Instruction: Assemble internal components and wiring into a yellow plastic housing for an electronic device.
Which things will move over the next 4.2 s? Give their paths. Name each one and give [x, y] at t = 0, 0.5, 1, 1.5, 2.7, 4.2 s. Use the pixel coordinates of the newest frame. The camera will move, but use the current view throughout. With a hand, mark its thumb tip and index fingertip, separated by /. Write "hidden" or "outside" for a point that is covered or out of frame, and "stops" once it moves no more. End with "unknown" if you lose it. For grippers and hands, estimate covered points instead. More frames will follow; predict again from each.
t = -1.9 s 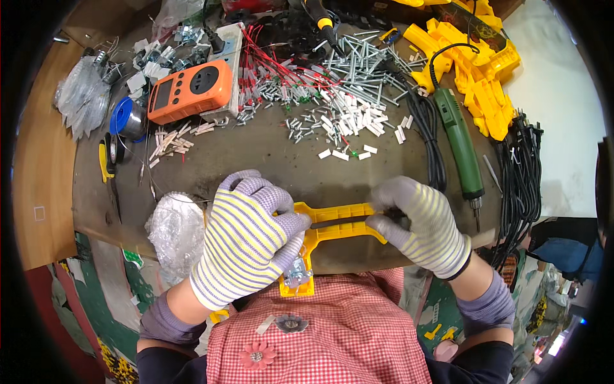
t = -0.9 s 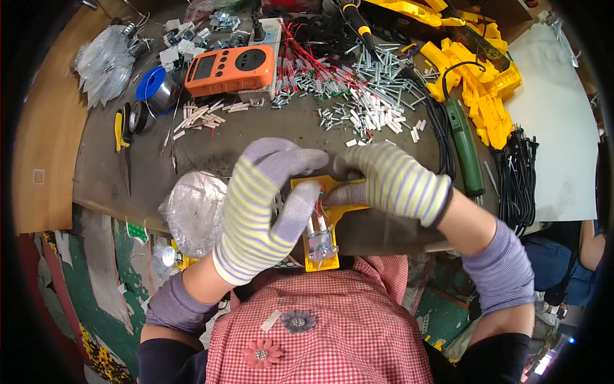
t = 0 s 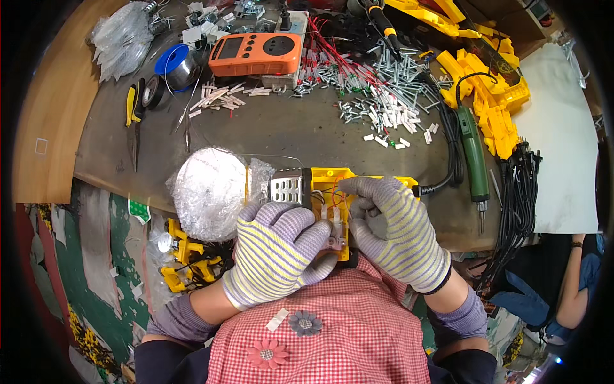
yellow housing base with wrapped heating head and cord: [326, 189] [325, 188] [326, 186] [324, 186] [324, 187] [309, 196]
left hand: [323, 257]/[322, 228] [308, 263]/[304, 238] [326, 267]/[319, 248] [326, 264]/[321, 244] [318, 255]/[315, 239] [320, 262]/[320, 242]
right hand: [362, 221]/[350, 189] [339, 246]/[330, 226] [343, 250]/[338, 226] [348, 243]/[335, 219] [336, 252]/[339, 215] [325, 196]/[325, 179]

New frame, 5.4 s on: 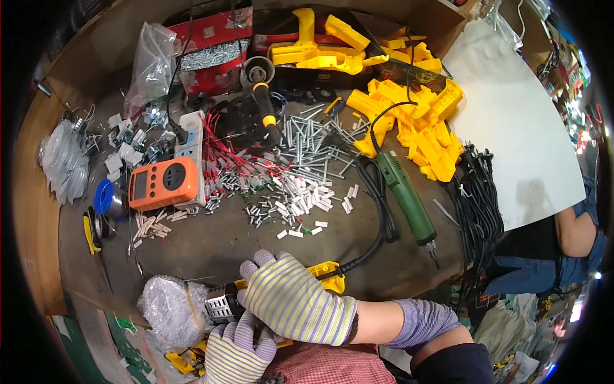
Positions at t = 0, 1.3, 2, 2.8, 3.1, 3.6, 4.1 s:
yellow housing base with wrapped heating head and cord: [238, 296] [258, 288] [254, 289] [188, 307] [178, 309] [196, 307] [202, 302]
yellow plastic housing cover: hidden [400, 251] [283, 303] [270, 303] [268, 293] [271, 282] [248, 283]
left hand: [265, 340]/[265, 326] [267, 339]/[262, 327] [272, 341]/[270, 321] [281, 344]/[260, 274] [274, 339]/[258, 269] [299, 302]/[262, 243] [261, 334]/[265, 319]
right hand: [252, 304]/[257, 297] [409, 230]/[403, 211] [300, 323]/[290, 261] [283, 329]/[277, 259] [273, 249]/[286, 235] [263, 250]/[279, 244] [271, 254]/[272, 249]

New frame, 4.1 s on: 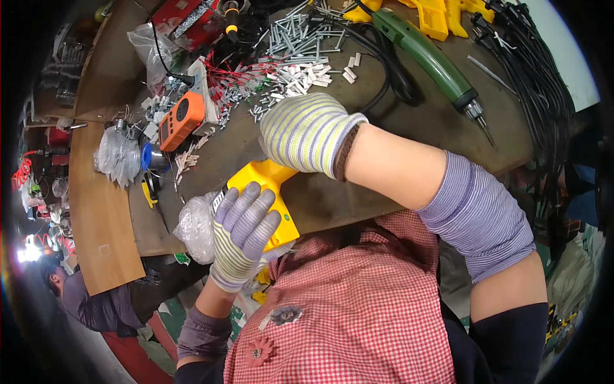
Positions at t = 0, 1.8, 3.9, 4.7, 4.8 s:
yellow housing base with wrapped heating head and cord: [217, 206] [185, 215] [252, 195] [254, 189] [253, 190]
yellow plastic housing cover: [264, 182] [256, 172] hidden hidden hidden
yellow plastic housing cover: hidden hidden hidden [547, 41] [399, 33]
left hand: [289, 241]/[278, 219] [270, 232]/[240, 196] [275, 245]/[259, 227] [273, 224]/[260, 196] [272, 228]/[259, 196]
right hand: [284, 149]/[289, 145] [272, 142]/[275, 132] outside [505, 33]/[493, 12] [419, 56]/[376, 30]

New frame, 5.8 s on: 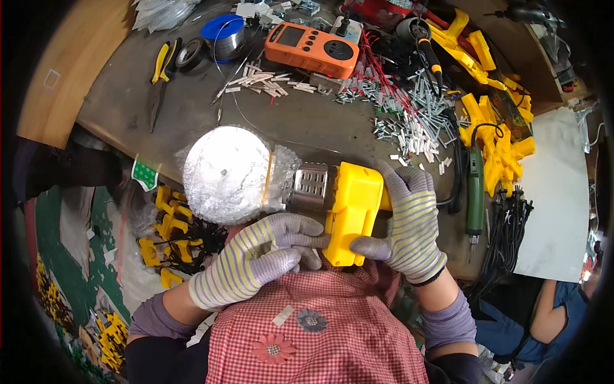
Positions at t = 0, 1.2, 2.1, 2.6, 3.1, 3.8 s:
yellow housing base with wrapped heating head and cord: [324, 189] [352, 181] stops
yellow plastic housing cover: [357, 204] [391, 197] stops
long silver screw: hidden hidden [418, 162] [402, 210] [390, 179] hidden
long silver screw: hidden hidden hidden [404, 180] [364, 219] [365, 213]
left hand: [299, 255]/[315, 230] [367, 202]/[394, 131] [413, 173]/[418, 161] [370, 184]/[401, 177] [371, 186]/[394, 173] [316, 108]/[321, 101]
right hand: [344, 249]/[383, 166] [438, 131]/[444, 125] [413, 191]/[434, 157] [407, 207]/[412, 184] [381, 241]/[381, 231] [391, 190]/[387, 166]

